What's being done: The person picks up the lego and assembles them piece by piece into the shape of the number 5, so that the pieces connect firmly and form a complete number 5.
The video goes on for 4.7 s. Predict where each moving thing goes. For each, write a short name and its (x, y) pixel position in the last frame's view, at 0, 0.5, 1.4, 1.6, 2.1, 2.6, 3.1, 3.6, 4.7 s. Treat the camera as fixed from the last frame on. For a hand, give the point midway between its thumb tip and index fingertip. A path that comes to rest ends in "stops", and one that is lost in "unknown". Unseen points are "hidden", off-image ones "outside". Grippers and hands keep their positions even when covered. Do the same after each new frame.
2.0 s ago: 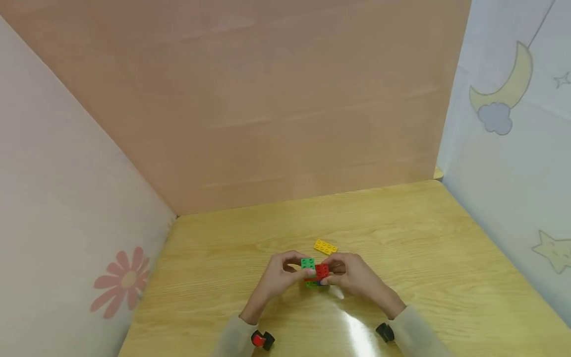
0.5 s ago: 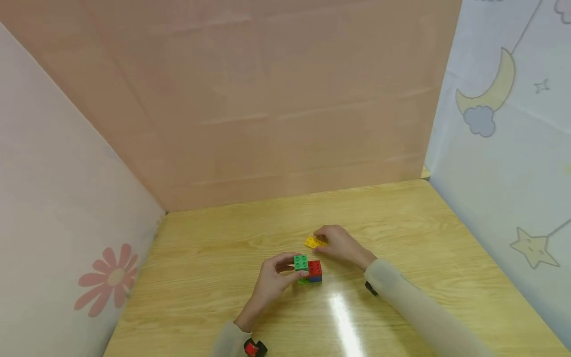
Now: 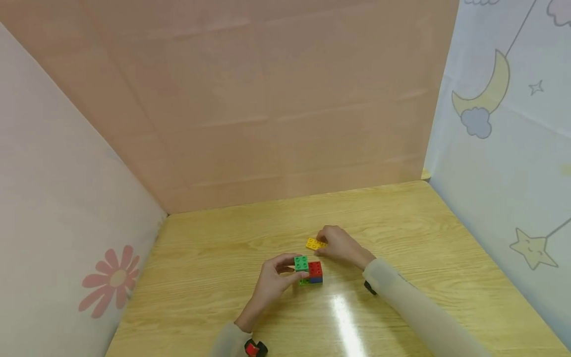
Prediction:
flat yellow lego plate: (316, 245) (317, 242) (313, 245) (314, 250) (309, 260) stops
right hand: (320, 250) (321, 246) (317, 252) (316, 256) (311, 266) stops

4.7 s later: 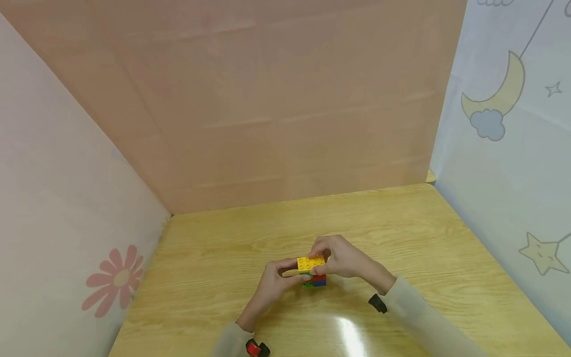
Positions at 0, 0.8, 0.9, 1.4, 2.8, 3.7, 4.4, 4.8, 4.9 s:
right hand: (313, 272) (313, 271) (313, 272) (313, 270) (326, 279) (326, 279) (326, 279) stops

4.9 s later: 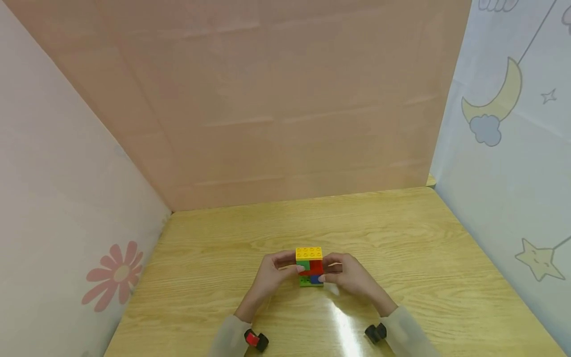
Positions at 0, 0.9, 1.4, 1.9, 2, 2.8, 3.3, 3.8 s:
flat yellow lego plate: (309, 254) (307, 241) (307, 236) stops
green, red and blue lego assembly: (310, 272) (309, 265) (309, 259) stops
left hand: (307, 263) (304, 252) stops
right hand: (323, 275) (321, 268) (321, 264) stops

